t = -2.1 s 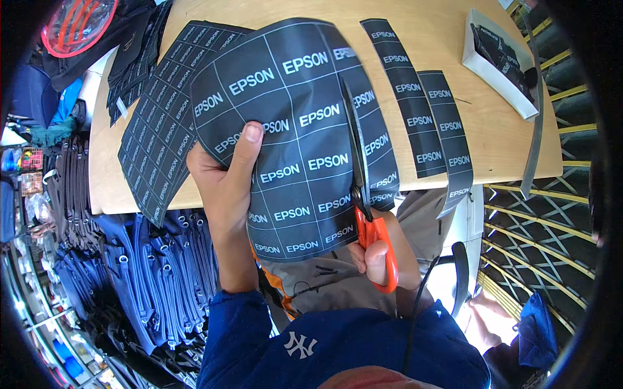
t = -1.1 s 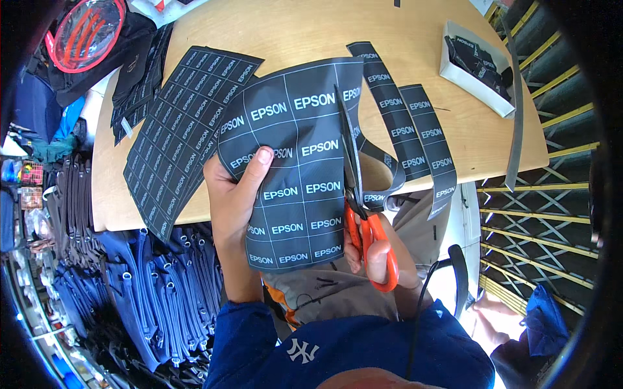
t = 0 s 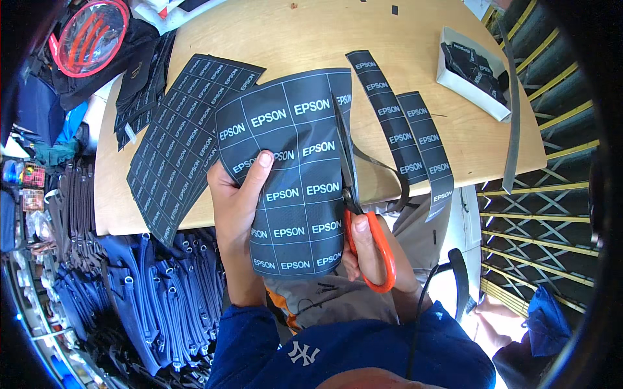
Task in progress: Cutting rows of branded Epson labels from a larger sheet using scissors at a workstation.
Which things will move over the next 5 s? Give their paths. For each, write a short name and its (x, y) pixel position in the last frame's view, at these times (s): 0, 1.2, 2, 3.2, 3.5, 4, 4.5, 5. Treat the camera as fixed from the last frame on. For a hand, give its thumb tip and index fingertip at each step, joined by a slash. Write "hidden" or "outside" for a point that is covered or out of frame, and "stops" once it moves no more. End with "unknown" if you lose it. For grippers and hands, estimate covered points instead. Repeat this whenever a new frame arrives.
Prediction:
black Epson label sheet: (289, 173) (285, 173) (282, 170) (255, 123) (251, 113) (250, 149) (211, 237) (189, 208)
orange-handled scissors: (354, 204) (358, 199) (352, 186) (339, 100) (371, 113) (404, 204) (410, 154) (366, 69)
black Epson label strip: (375, 163) (381, 164) (376, 158) (308, 88) stops
left hand: (266, 155)/(267, 150) (269, 161)/(271, 154) (270, 158)/(273, 151) (246, 97)/(250, 94) (230, 92)/(233, 89) (227, 116)/(185, 88) (192, 226)/(171, 206) (186, 218)/(155, 191)
right hand: (357, 217)/(347, 249) (386, 219)/(348, 247) (363, 193)/(341, 232) (344, 91)/(345, 147) (391, 112)/(361, 156) (382, 238)/(394, 235) (402, 176)/(425, 172) (361, 90)/(383, 88)

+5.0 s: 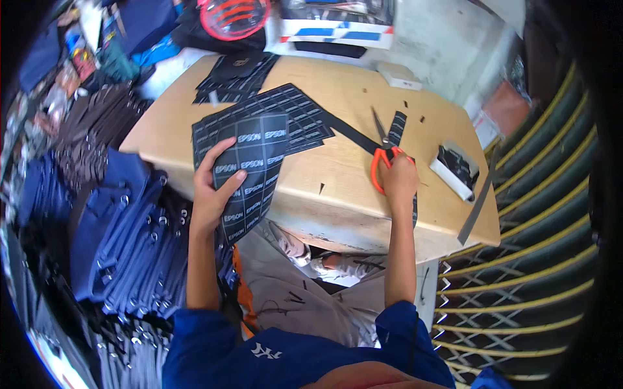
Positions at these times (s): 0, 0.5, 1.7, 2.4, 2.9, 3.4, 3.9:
black Epson label sheet: (249, 170) (250, 192) (264, 252) (260, 268) stops
orange-handled scissors: (387, 150) (351, 179) (320, 233) (339, 295) (354, 299) (328, 317) (322, 314)
left hand: (243, 175)/(231, 144) (241, 188)/(229, 146) (265, 277)/(267, 274) (272, 294)/(262, 282) (269, 292)/(267, 287) (267, 293)/(264, 289) (264, 289)/(265, 287)
right hand: (379, 161)/(393, 166) (342, 203)/(331, 183) (299, 270)/(314, 246) (331, 310)/(345, 304) (342, 318)/(350, 307) (328, 333)/(330, 325) (324, 322)/(328, 331)

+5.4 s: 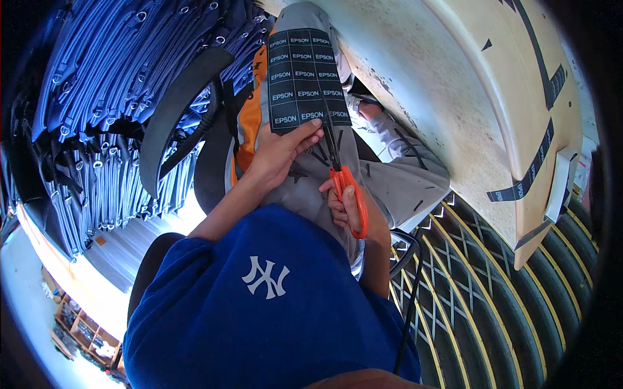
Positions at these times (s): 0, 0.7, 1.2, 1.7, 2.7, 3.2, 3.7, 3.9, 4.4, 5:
right hand: (344, 184)/(324, 192) (339, 175)/(323, 195) (339, 176)/(329, 201) (337, 177)/(329, 205) (334, 179)/(328, 208) (338, 184)/(329, 206) (344, 182)/(325, 202) (346, 176)/(326, 198) (342, 171)/(328, 196) (332, 174)/(325, 197)

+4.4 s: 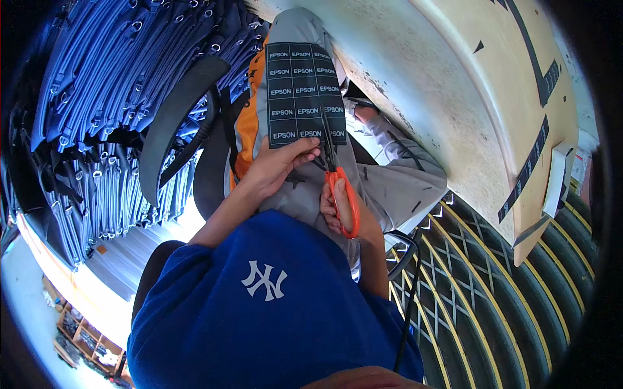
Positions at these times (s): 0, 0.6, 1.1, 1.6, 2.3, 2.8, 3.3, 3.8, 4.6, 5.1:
black Epson label sheet: (304, 92) (300, 94) (299, 90) (304, 78) (312, 70) (314, 67) (319, 71) (325, 73) (337, 77) (338, 78)
left hand: (312, 140)/(315, 138) (288, 95)/(294, 99) (308, 116)/(305, 107) (312, 113)/(312, 105) (320, 114)/(318, 101) (323, 116)/(322, 103) (329, 121)/(329, 106) (334, 125)/(334, 111) (343, 130)/(343, 117) (341, 131)/(341, 118)
right hand: (339, 176)/(326, 201) (330, 179)/(323, 201) (337, 176)/(325, 200) (337, 190)/(324, 204) (324, 198)/(325, 206) (323, 200)/(326, 206) (326, 219)/(327, 209) (336, 228)/(330, 202) (338, 219)/(327, 196) (335, 196)/(328, 198)

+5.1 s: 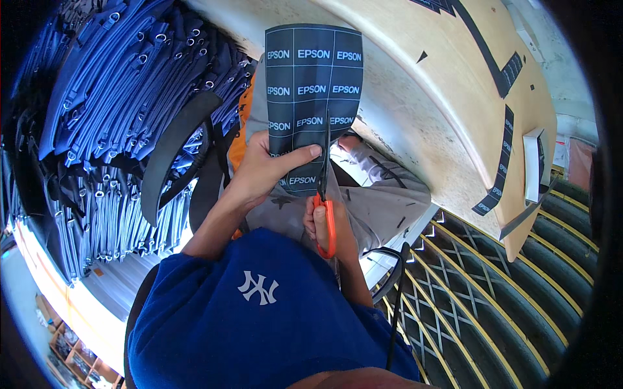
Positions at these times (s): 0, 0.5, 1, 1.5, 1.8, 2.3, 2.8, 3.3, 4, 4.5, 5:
black Epson label sheet: (311, 105) (310, 104) (317, 113) (320, 118) (320, 118) (319, 117) (309, 123) (303, 131) (310, 137) stops
orange-handled scissors: (322, 194) (322, 192) (326, 193) (327, 193) (326, 194) (327, 193) (325, 196) (327, 204) stops
left hand: (315, 150)/(316, 140) (315, 150)/(317, 140) (319, 157)/(321, 147) (321, 161)/(322, 154) (320, 163)/(323, 153) (321, 164)/(322, 153) (308, 134)/(309, 125) (311, 122)/(309, 114) (321, 133)/(322, 125) stops
right hand: (316, 209)/(312, 215) (315, 207)/(312, 215) (321, 223)/(313, 211) (319, 214)/(312, 208) (315, 204)/(308, 209) (314, 202)/(311, 208) (315, 214)/(316, 213) (318, 226)/(314, 214) (321, 225)/(299, 205) (320, 219)/(315, 229) (318, 213)/(318, 218)

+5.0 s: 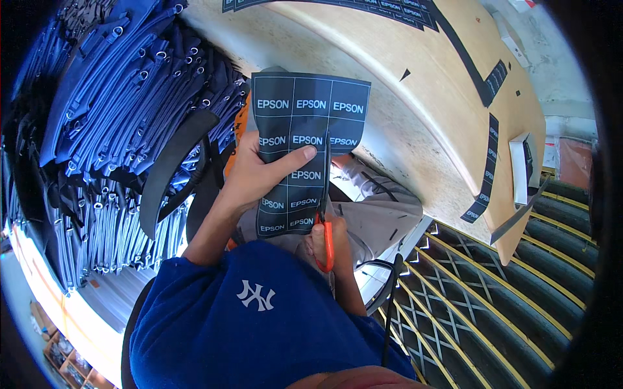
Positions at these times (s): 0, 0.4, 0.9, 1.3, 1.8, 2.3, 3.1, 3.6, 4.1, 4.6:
black Epson label sheet: (304, 151) (295, 141) (299, 143) (302, 150) (303, 151) (303, 151) (308, 159) (311, 163) (312, 162) (321, 159)
orange-handled scissors: (322, 215) (322, 213) (323, 211) (326, 212) (326, 215) (326, 216) (327, 215) (331, 216) stops
left hand: (310, 153)/(310, 144) (311, 147)/(299, 120) (314, 155)/(301, 128) (318, 164)/(309, 135) (319, 165)/(311, 137) (320, 157)/(308, 131) (327, 156)/(323, 141) (334, 161)/(331, 148) (336, 158)/(333, 147) (349, 153)/(346, 145)
right hand: (311, 227)/(311, 232) (306, 230)/(311, 235) (320, 249)/(313, 229) (325, 248)/(315, 228) (318, 232)/(312, 232) (316, 234)/(316, 234) (321, 248)/(312, 230) (322, 237)/(310, 230) (314, 224)/(314, 231) (323, 234)/(320, 230)

